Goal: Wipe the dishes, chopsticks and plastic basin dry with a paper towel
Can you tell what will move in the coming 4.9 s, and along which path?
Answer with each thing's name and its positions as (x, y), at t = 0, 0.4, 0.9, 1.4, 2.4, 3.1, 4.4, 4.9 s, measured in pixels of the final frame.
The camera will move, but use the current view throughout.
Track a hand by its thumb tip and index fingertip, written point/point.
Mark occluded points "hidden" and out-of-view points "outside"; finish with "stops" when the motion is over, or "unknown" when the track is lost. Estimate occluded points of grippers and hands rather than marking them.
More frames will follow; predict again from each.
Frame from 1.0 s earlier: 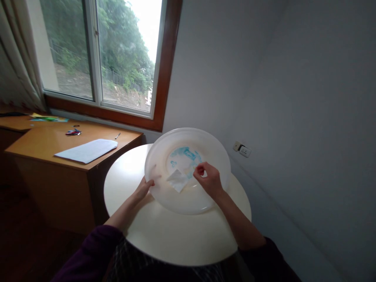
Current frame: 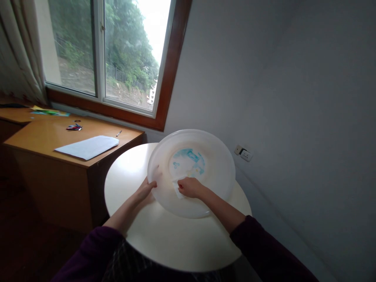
white paper towel: (177, 189) (177, 187) (165, 171) (181, 150) (189, 189) (180, 148) (187, 182) (185, 183)
left hand: (157, 184)/(160, 169) (156, 185)/(161, 169) (155, 184)/(160, 176) (154, 185)/(160, 170) (154, 185)/(160, 171) (155, 185)/(160, 171) (158, 184)/(161, 169) (161, 182)/(167, 172)
right hand: (181, 188)/(181, 190) (182, 193)/(181, 194) (166, 179)/(166, 182) (183, 153)/(182, 154) (182, 187)/(185, 187) (176, 156)/(173, 153) (185, 192)/(182, 188) (182, 194)/(180, 190)

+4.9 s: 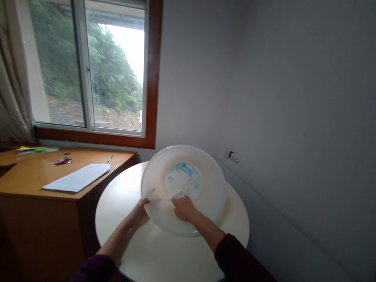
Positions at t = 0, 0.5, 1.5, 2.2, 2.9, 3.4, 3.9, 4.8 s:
translucent white plastic basin: (183, 187) (191, 191) (187, 188) (184, 188) (183, 186) (186, 183) (185, 183) (189, 186)
white paper towel: (177, 197) (174, 204) (181, 208) (184, 208) (191, 204) (184, 208) stops
left hand: (152, 200)/(158, 189) (164, 214)/(166, 207) (165, 214)/(159, 196) (162, 206)/(154, 188) (158, 193)/(146, 173) (173, 212)/(169, 208) (171, 210)/(168, 209) (173, 228)/(170, 229)
right hand: (177, 208)/(175, 205) (176, 211)/(172, 206) (179, 217)/(175, 210) (180, 217)/(180, 209) (187, 215)/(184, 210) (181, 212)/(177, 207) (175, 213)/(175, 208) (177, 213)/(176, 209)

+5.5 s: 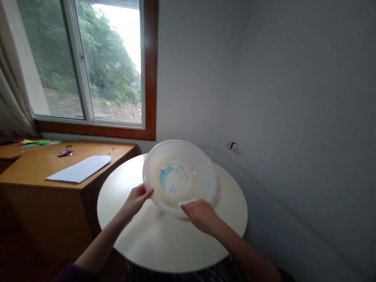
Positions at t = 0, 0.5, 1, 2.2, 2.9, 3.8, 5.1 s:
translucent white plastic basin: (179, 178) (170, 185) (166, 189) (164, 188) (161, 189) (166, 192) (164, 190)
white paper towel: (186, 204) (182, 210) (182, 209) (178, 208) (171, 209) (192, 207) (173, 214)
left hand: (156, 188)/(155, 192) (143, 191)/(143, 197) (137, 192)/(135, 200) (170, 204)/(162, 214) (156, 201)/(151, 212) (142, 196)/(143, 202) (162, 211)/(161, 214)
right hand: (181, 205)/(186, 215) (179, 208)/(185, 214) (180, 209)/(183, 214) (180, 209)/(176, 210) (172, 210)/(171, 209) (194, 206)/(191, 208) (175, 213)/(173, 215)

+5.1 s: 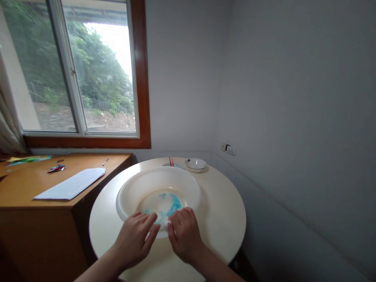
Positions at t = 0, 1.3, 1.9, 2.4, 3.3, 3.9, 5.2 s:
translucent white plastic basin: (159, 201) (153, 203) (142, 204) (140, 203) (128, 190) (140, 179) (151, 153)
white paper towel: (169, 225) (183, 210) (172, 211) (169, 213) (141, 170) (179, 144) (129, 177)
left hand: (156, 223)/(156, 227) (132, 210)/(131, 218) (126, 217)/(127, 220) (126, 222)/(125, 233) (117, 178)/(110, 194) (89, 169)/(94, 192) (127, 178)/(126, 189)
right hand: (171, 224)/(169, 226) (185, 210)/(181, 212) (174, 209)/(172, 214) (168, 219)/(167, 214) (142, 185)/(133, 173) (180, 143)/(171, 149) (152, 190)/(132, 181)

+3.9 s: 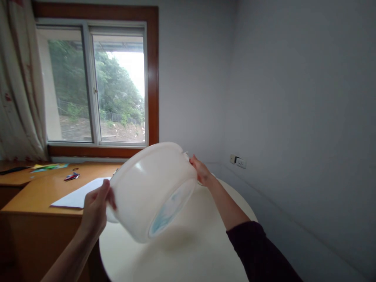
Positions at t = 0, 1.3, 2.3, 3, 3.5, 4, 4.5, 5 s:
translucent white plastic basin: (152, 191) (163, 165) hidden (149, 175) (151, 180) (144, 182) (138, 184) (132, 158)
white paper towel: (188, 157) (143, 189) (142, 170) (196, 176) (130, 188) (174, 167) (160, 150) (190, 195)
left hand: (108, 179)/(110, 202) (140, 189)/(138, 200) unknown
right hand: (190, 155)/(180, 161) (165, 203)/(146, 193) (134, 189)/(135, 165) (196, 179)/(188, 178) (135, 204)/(131, 185) (173, 173)/(171, 163) (161, 162)/(157, 153) (191, 189)/(190, 192)

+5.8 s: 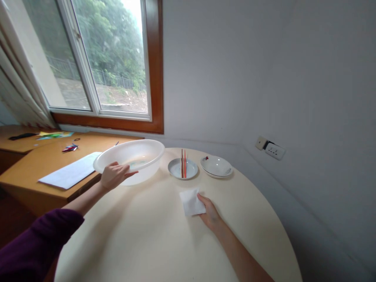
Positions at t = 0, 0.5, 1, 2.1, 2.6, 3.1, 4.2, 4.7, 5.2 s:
white paper towel: (192, 202) (193, 202) (182, 205) (170, 208) (168, 204) stops
left hand: (137, 173)/(125, 174) (136, 179)/(133, 174) (175, 201)/(172, 190) (174, 195)/(170, 203) stops
right hand: (195, 194)/(193, 195) (195, 194)/(193, 196) (187, 195)/(182, 196) (193, 191)/(194, 199) (194, 191)/(196, 201) (194, 190)/(196, 202) (188, 197)/(194, 205) stops

